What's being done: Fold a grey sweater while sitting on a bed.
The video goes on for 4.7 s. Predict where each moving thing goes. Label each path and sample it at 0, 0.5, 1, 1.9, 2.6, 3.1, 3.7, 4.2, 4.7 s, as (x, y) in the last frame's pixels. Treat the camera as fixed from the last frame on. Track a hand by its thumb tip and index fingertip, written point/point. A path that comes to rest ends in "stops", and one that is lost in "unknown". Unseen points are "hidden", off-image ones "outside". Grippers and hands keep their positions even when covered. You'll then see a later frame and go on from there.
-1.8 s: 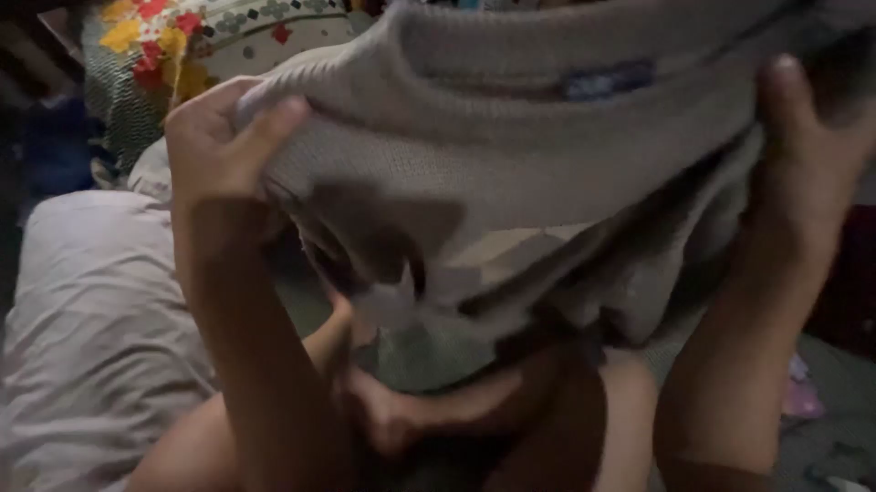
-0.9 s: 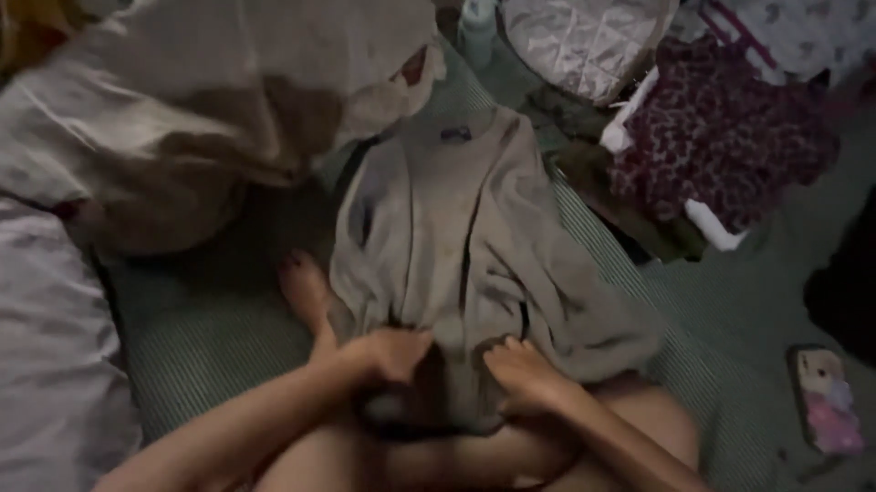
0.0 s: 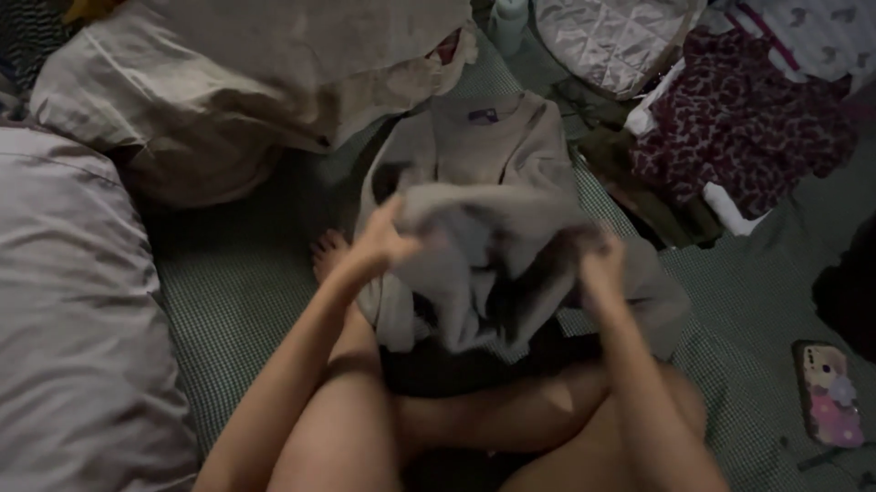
grey knit sweater: (486, 225) (486, 224) (484, 220) (477, 236) (472, 250) (481, 247) (454, 270) (442, 268) (440, 271)
left hand: (437, 235)/(423, 207) (465, 327)/(459, 292) (451, 279)/(454, 258) (299, 265)/(319, 226) (425, 326)/(437, 336) (466, 292)/(466, 249) (415, 300)/(414, 288) (418, 307)/(412, 293) (440, 258)/(412, 247)
right hand: (564, 244)/(559, 230) (636, 234)/(613, 216) (623, 267)/(603, 249) (673, 321)/(678, 300) (501, 290)/(519, 248) (511, 286)/(525, 269) (466, 358)/(467, 330) (484, 260)/(503, 221) (450, 311)/(461, 292)

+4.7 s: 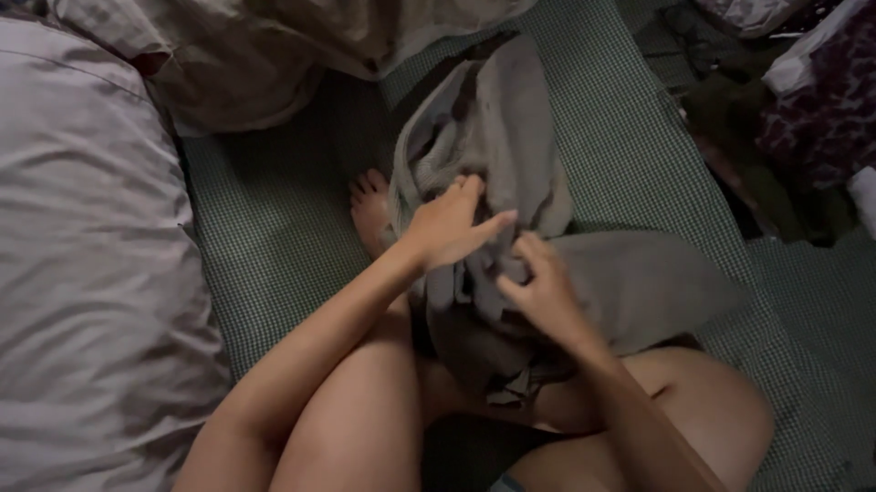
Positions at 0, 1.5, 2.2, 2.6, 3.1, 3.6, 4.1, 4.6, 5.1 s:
left hand: (511, 213)/(477, 190) (491, 233)/(464, 197) (490, 233)/(463, 197) (492, 233)/(467, 195) (497, 230)/(468, 197) (498, 230)/(467, 203) (497, 231)/(464, 204) (497, 229)/(468, 195) (497, 229)/(468, 191)
right hand: (505, 272)/(523, 252) (486, 272)/(503, 254) (486, 272)/(503, 259) (488, 272)/(504, 254) (496, 272)/(510, 250) stops

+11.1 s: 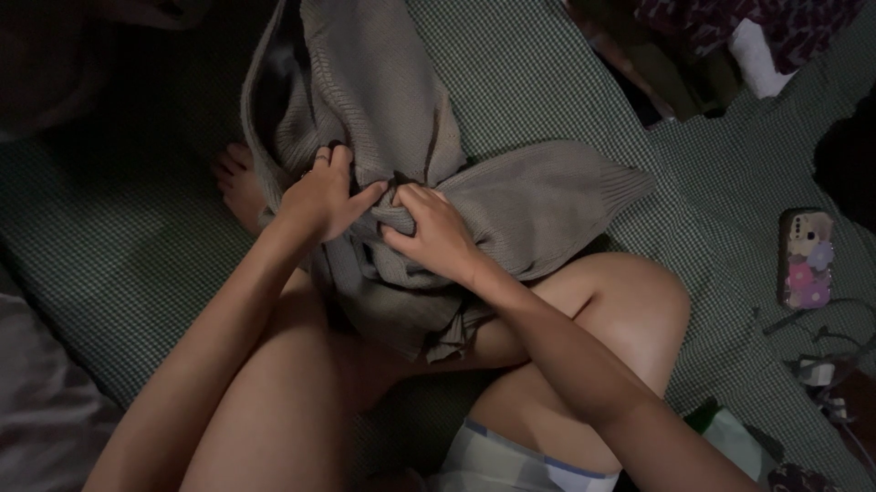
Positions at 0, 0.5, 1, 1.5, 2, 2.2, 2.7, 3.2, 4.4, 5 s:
grey knit sweater: (397, 174) (397, 174) (398, 175) (397, 180) (397, 191) (402, 192) (448, 271) (485, 355) (468, 162) (434, 162)
left hand: (380, 186)/(338, 156) (380, 187)/(338, 156) (381, 187)/(339, 156) (371, 188)/(353, 155) (417, 252)/(403, 243) (377, 179)/(381, 206) (469, 237)/(467, 215) (684, 451)/(867, 294) outside (331, 190)/(290, 178)
right hand: (385, 230)/(401, 212) (385, 230)/(401, 210) (386, 231)/(402, 210) (393, 232)/(400, 205) (395, 141)/(410, 105) (422, 170)/(416, 147) (436, 327)/(420, 289) (700, 111)/outside outside (491, 224)/(538, 175)

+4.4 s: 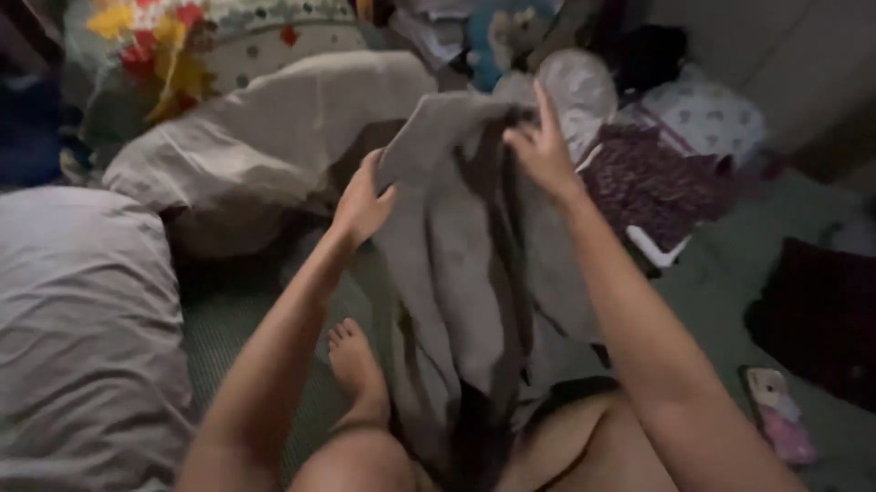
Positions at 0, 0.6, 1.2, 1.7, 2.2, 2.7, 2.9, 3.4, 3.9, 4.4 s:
grey knit sweater: (472, 267) (457, 299) (451, 295) (442, 289) (440, 308) (445, 313) stops
left hand: (400, 194)/(388, 156) (388, 316)/(359, 315) (345, 319)/(352, 327) (340, 312)/(350, 320) (319, 308)/(319, 324) (310, 330)/(311, 344) (315, 327)/(317, 338) (355, 321)/(320, 305) (453, 411)/(464, 392) (443, 409)/(465, 390)
right hand: (509, 129)/(539, 74) (497, 338)/(529, 308) (571, 299)/(575, 280) (471, 375)/(473, 342) (461, 467)/(451, 436) (537, 330)/(547, 317) (583, 279)/(596, 274) (572, 304)/(579, 328) (575, 306)/(582, 301) (599, 324)/(606, 304)

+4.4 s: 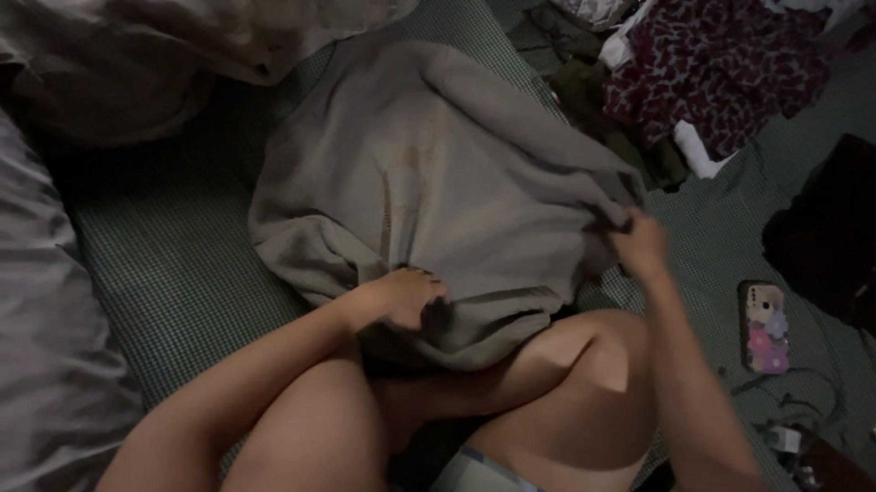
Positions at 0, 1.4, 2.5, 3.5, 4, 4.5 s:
left hand: (414, 324)/(441, 301) (432, 302)/(436, 288) (411, 327)/(412, 313) (404, 325)/(406, 318) (323, 187)/(296, 163) (248, 174)/(225, 175)
right hand: (608, 235)/(622, 212) (556, 273)/(558, 254) (646, 281)/(638, 288) (518, 258)/(527, 243) (397, 245)/(396, 198) (444, 181)/(444, 176)

